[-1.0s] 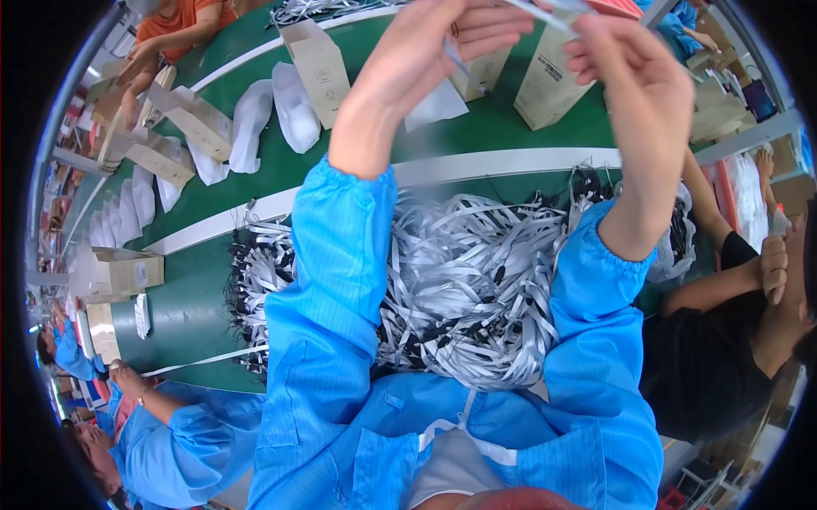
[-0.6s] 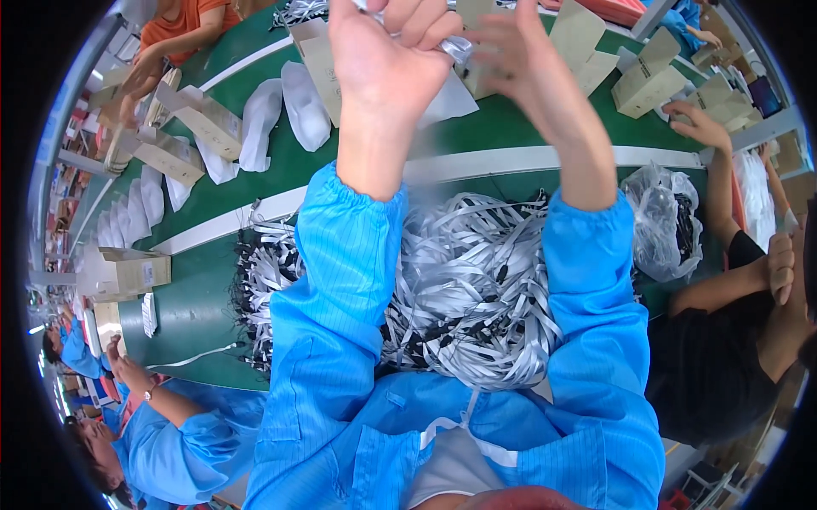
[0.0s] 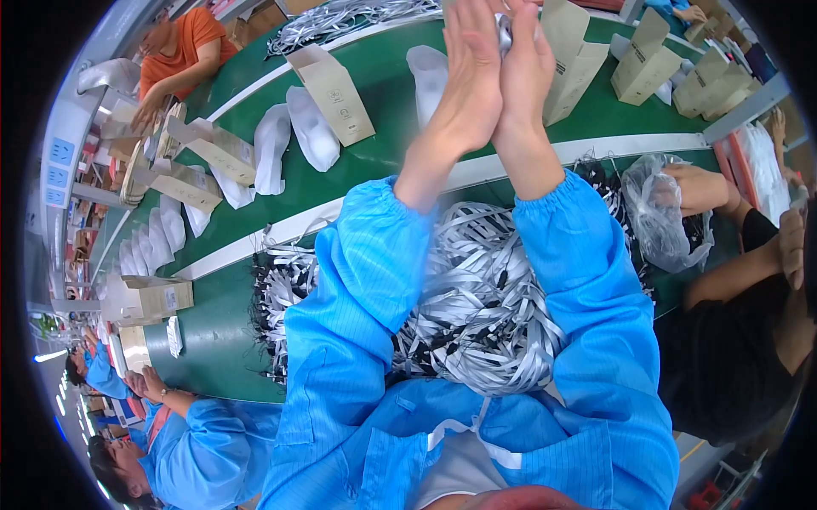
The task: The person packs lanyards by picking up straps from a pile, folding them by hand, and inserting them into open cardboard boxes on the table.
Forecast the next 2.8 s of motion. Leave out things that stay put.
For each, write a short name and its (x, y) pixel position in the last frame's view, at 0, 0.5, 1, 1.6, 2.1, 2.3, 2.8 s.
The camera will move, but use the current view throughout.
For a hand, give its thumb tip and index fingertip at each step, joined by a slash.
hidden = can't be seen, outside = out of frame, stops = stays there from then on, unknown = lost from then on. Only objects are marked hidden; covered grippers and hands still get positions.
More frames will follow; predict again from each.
silver-grey lanyard: (503, 32) (562, 56) (514, 52) (489, 68) (504, 73) (520, 83) (502, 111)
open cardboard box: (447, 81) (447, 81) (507, 87) (493, 101) (488, 102) (498, 107) (489, 114)
left hand: (467, 27)/outside (500, 51)/(430, 15) (505, 114)/(470, 51) (511, 126)/(464, 63) (506, 121)/(452, 61) (511, 126)/(461, 64) (512, 131)/(462, 66)
right hand: (521, 5)/(500, 2) (611, 15)/(580, 21) outside (472, 32)/(465, 33) (514, 61)/(522, 36) (526, 72)/(531, 54) (495, 88)/(509, 74)

